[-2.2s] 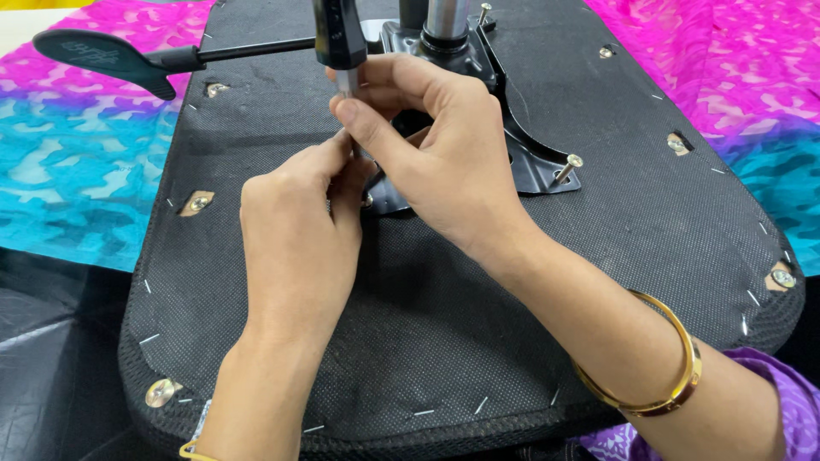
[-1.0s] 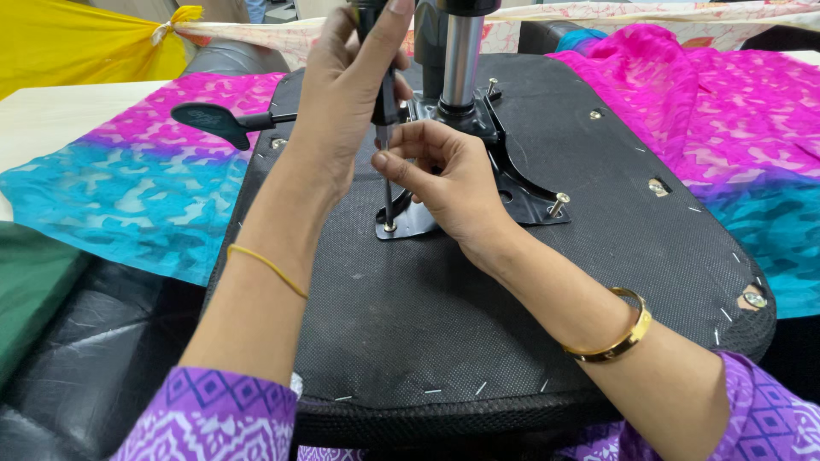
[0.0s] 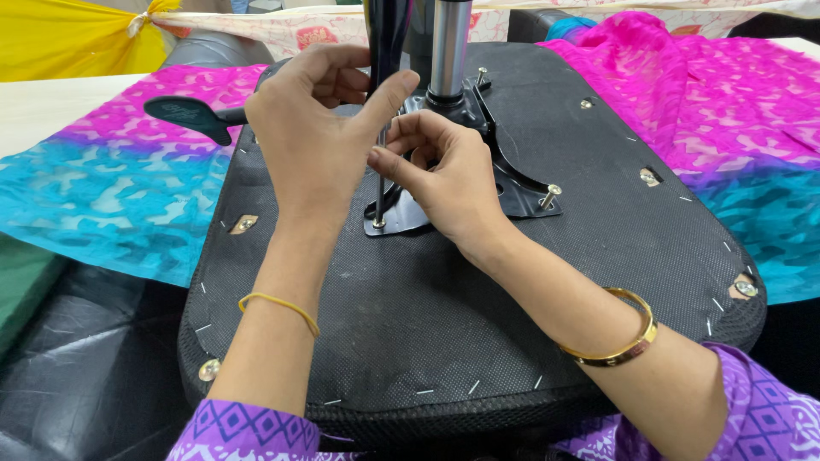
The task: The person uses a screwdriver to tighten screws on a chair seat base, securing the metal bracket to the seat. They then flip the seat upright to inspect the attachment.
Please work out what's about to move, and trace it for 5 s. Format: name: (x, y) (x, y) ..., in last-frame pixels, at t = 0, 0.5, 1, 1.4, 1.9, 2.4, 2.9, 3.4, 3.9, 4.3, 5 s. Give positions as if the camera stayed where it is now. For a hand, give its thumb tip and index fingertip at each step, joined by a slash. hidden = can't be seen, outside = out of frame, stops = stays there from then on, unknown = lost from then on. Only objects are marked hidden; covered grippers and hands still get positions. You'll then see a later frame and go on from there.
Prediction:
black-handled screwdriver: (383, 85) (384, 102) (373, 85) (370, 101) (371, 107) (366, 102) (365, 101) (362, 101) (354, 122) (353, 125) (360, 97)
left hand: (404, 72)/(370, 64) (377, 83)/(379, 63) (398, 80)/(386, 66) (363, 75)/(372, 51) (377, 60)/(367, 49) (345, 62)/(371, 65) (345, 65)/(379, 77) (331, 64)/(378, 69) (347, 56)/(373, 75) (342, 60)/(361, 99) (358, 36)/(363, 73)
right hand: (366, 158)/(381, 143) (362, 163)/(381, 154) (359, 166)/(369, 158) (357, 167)/(362, 156) (356, 169)/(366, 160) (355, 169)/(358, 158) (360, 169)/(363, 160) (360, 169)/(365, 162) (357, 176)/(365, 172) stops

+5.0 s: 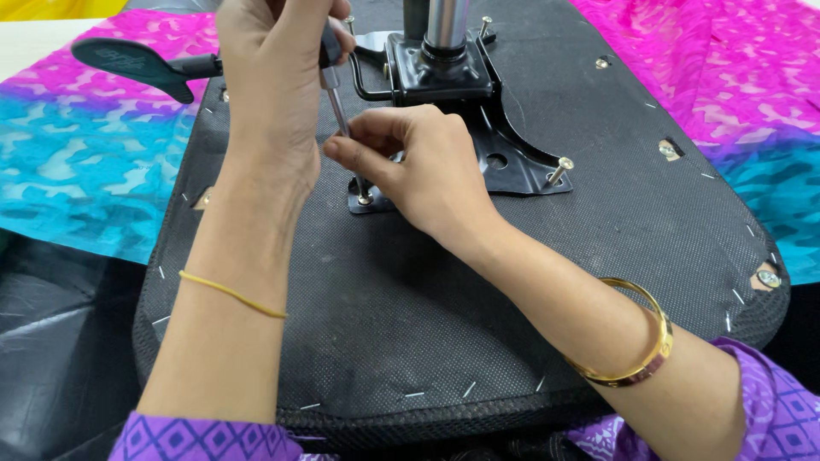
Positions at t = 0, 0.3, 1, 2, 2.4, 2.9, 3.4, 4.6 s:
black-handled screwdriver: (328, 54) (337, 79) (321, 11) (336, 12) (357, 71) (338, 63) (308, 10) (344, 19)
left hand: outside/(329, 22) outside/(321, 22) outside/(345, 38) outside/(354, 23) outside/(357, 32) outside/(355, 49) (344, 1)/(372, 24) (368, 63)/(368, 88)
right hand: (332, 151)/(344, 146) (332, 150)/(346, 155) (351, 159)/(347, 145) (342, 161)/(353, 155) (339, 165)/(358, 167) (395, 125)/(381, 94) outside outside

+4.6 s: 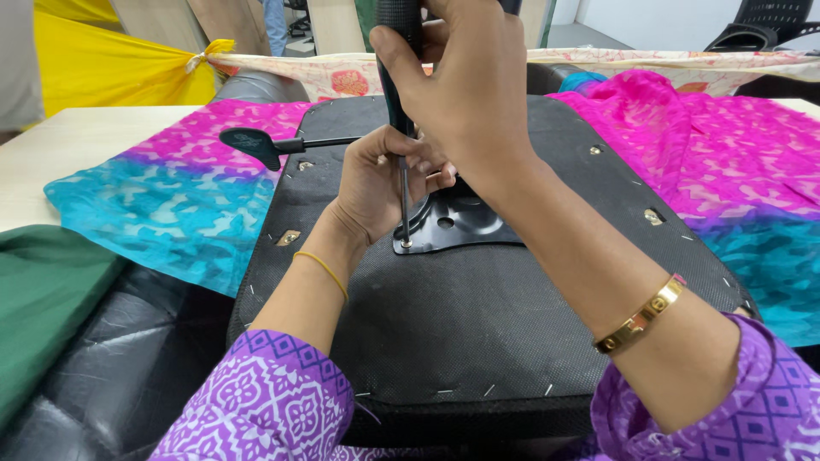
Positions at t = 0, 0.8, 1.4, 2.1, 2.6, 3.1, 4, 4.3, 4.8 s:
black-handled screwdriver: (400, 113) (398, 106) (417, 97) (406, 148) (410, 151) (410, 152) (394, 151) (389, 122) (379, 153)
left hand: (411, 140)/(411, 156) (430, 116)/(424, 145) (429, 120)/(439, 142) (424, 190)/(439, 177) (429, 193)/(440, 190) (427, 192)/(439, 188) (387, 192)/(396, 136) (419, 115)/(405, 107) (389, 121)/(386, 115)
right hand: (382, 41)/(397, 10) (391, 36)/outside (399, 100)/(456, 14) (406, 168)/(404, 133) (408, 173)/(401, 145) (408, 174)/(400, 147) (389, 179)/(392, 158) (392, 181)/(393, 164) (385, 198)/(383, 177)

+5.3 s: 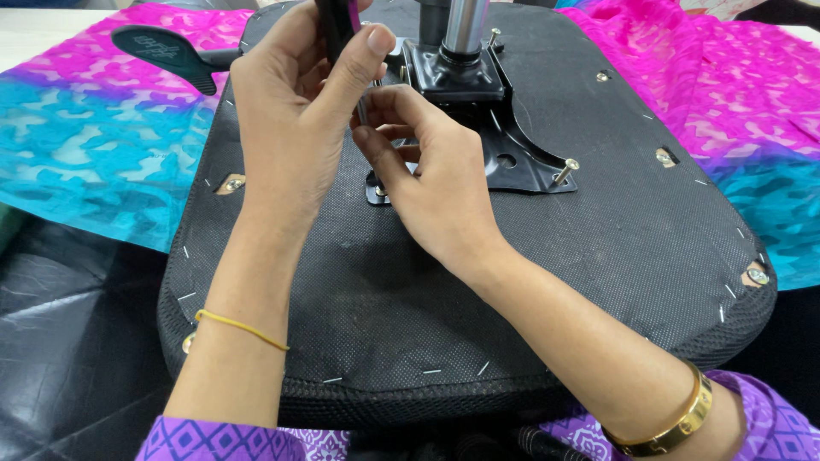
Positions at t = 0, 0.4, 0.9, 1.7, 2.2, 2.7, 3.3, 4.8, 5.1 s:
black-handled screwdriver: (348, 58) (355, 53) (377, 59) (376, 61) (376, 60) (373, 58) (375, 67) (710, 30) (696, 31)
left hand: (380, 32)/(371, 31) (371, 32)/outside (373, 37)/(403, 7) (372, 37)/(398, 10) (372, 41)/(398, 13) (385, 28)/outside (379, 22)/outside (579, 173)/(568, 153) (577, 169)/(565, 154)
right hand: (357, 132)/(358, 111) (364, 130)/(356, 119) (367, 126)/(364, 119) (367, 128)/(364, 119) (366, 128)/(363, 120) (363, 131)/(364, 124) (358, 141)/(372, 138) (633, 91)/(620, 90) (625, 91)/(614, 94)

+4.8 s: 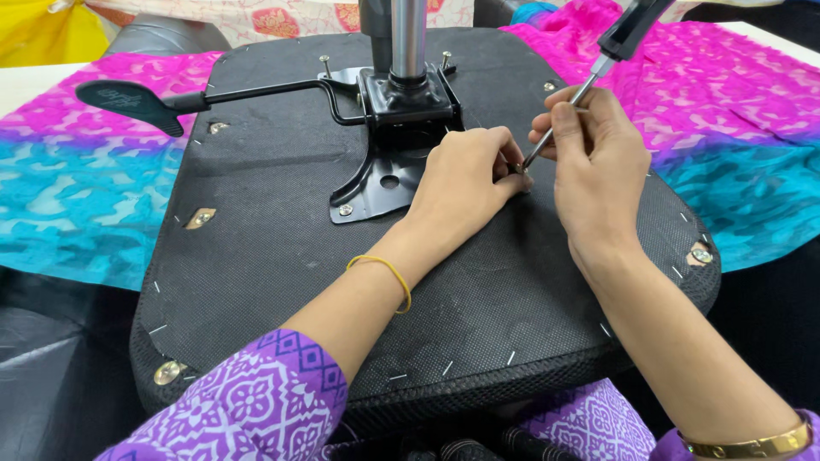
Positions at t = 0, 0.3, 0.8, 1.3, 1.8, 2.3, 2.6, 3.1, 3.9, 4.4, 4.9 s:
black-handled screwdriver: (616, 46) (603, 48) (584, 56) (544, 52) (558, 62) (569, 63) (559, 59) (536, 59) (564, 57) (519, 66) (512, 70)
left hand: (525, 183)/(513, 165) (522, 180)/(510, 167) (519, 179)/(512, 167) (529, 166)/(514, 169) (529, 168)/(513, 175) (529, 160)/(518, 157) (523, 158)/(520, 153) (527, 162)/(516, 165) (523, 168)/(513, 169) (526, 169)/(505, 169) (517, 175)/(505, 171)
right hand: (559, 104)/(548, 104) (551, 105)/(543, 109) (533, 115)/(534, 114) (511, 119)/(529, 120) (529, 119)/(530, 90) (525, 119)/(532, 108) (531, 114)/(523, 104) (525, 123)/(522, 98) (529, 120)/(528, 110) (515, 126)/(512, 107) (505, 125)/(516, 106)

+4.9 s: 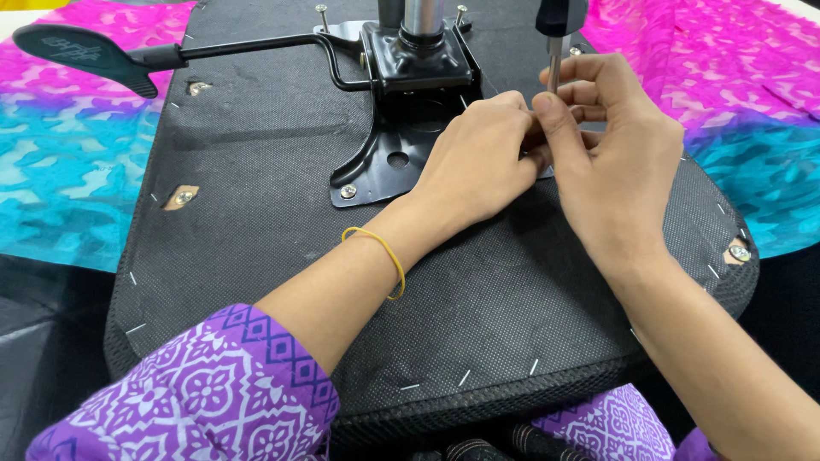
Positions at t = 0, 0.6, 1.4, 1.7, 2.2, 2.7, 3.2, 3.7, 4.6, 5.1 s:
black-handled screwdriver: (557, 23) (628, 20) (603, 14) (603, 14) (609, 27) (612, 30) (622, 22) (624, 16) (584, 21) (623, 25)
left hand: (546, 154)/(530, 149) (560, 146)/(533, 151) (566, 143)/(539, 147) (558, 142)/(539, 143) (558, 144)/(540, 139) (552, 141)/(550, 136) (561, 147)/(542, 143) (547, 150)/(543, 144) (561, 155)/(546, 143) (558, 149)/(558, 133)
right hand: (543, 93)/(558, 70) (552, 87)/(567, 86) (557, 97)/(570, 85) (566, 90)/(561, 64) (546, 103)/(561, 97) (551, 90)/(540, 71) (552, 85)/(559, 87) (572, 87)/(560, 68) (556, 85)/(556, 79) (577, 79)/(584, 73)

